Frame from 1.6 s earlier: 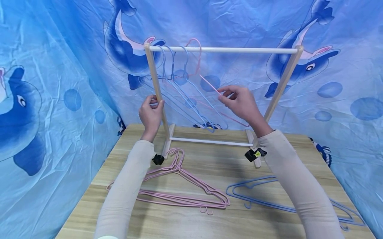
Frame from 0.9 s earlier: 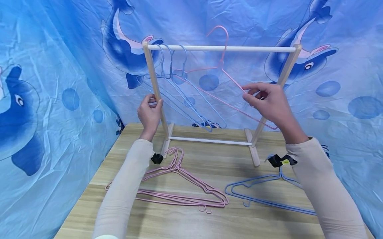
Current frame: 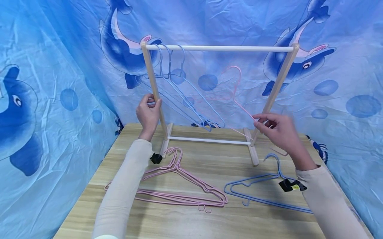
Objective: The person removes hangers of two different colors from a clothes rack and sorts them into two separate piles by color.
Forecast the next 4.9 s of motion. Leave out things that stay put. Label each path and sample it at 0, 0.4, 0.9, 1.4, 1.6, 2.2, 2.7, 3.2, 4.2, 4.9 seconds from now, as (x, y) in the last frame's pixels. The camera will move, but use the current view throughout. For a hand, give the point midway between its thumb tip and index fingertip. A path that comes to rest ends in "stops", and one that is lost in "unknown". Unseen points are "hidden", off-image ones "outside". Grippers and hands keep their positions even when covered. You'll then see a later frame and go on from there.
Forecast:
pink wire hanger: (233, 107) (232, 118) (222, 134) (204, 148) (196, 152) (178, 167) (175, 174) stops
right hand: (252, 120) (250, 131) (239, 145) (220, 157) (213, 162) (195, 174) (192, 179) (192, 182) (207, 170) (230, 139)

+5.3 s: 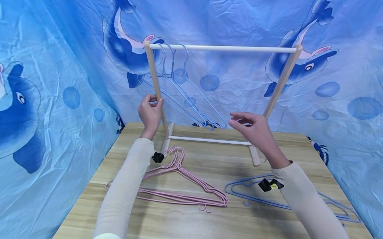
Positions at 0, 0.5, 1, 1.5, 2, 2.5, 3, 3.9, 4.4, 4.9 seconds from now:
light blue wire hanger: (187, 85) (187, 85) (187, 85) (187, 84) (198, 74) (220, 82) (239, 99) (277, 131) (280, 145) (279, 167)
right hand: (227, 118) (209, 99) (199, 95) (200, 92) (215, 85) (240, 92) (260, 108) (295, 138) (307, 157) (307, 174)

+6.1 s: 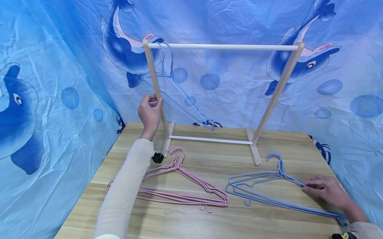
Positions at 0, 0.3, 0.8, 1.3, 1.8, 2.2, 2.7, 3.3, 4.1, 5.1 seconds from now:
blue notched wire hanger: (174, 84) (174, 84) (174, 84) (174, 84) (174, 84) (174, 84) (174, 84) (174, 83) (184, 77) (222, 89)
right hand: (303, 189) (301, 188) (288, 153) (258, 122) (224, 102) (206, 96) (190, 96) (186, 96) (199, 88) (242, 101)

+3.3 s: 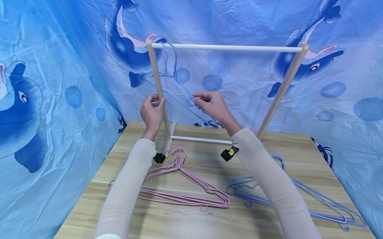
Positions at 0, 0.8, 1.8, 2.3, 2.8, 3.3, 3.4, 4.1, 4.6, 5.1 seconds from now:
blue notched wire hanger: (177, 84) (187, 77) (225, 91) (248, 107) (267, 127) (280, 149) (281, 150) (289, 172) (288, 183) (285, 184)
right hand: (189, 97) (202, 89) (245, 103) (270, 120) (290, 141) (304, 162) (306, 165) (316, 183) (316, 192) (311, 192)

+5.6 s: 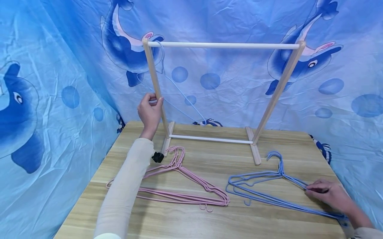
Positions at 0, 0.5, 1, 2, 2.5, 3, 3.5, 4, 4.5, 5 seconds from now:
pale blue wire hanger: (165, 80) (165, 80) (165, 80) (165, 80) (165, 80) (165, 80) (167, 80) (179, 72) (203, 82) (225, 102)
right hand: (306, 193) (298, 164) (270, 135) (211, 100) (188, 95) (177, 93) (181, 92) (196, 85) (225, 95) (249, 114)

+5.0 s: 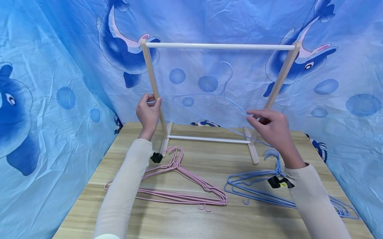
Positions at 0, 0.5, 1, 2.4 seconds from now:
pale blue wire hanger: (222, 104) (248, 122) (268, 145) (277, 179)
right hand: (246, 115) (273, 136) (293, 158) (300, 186)

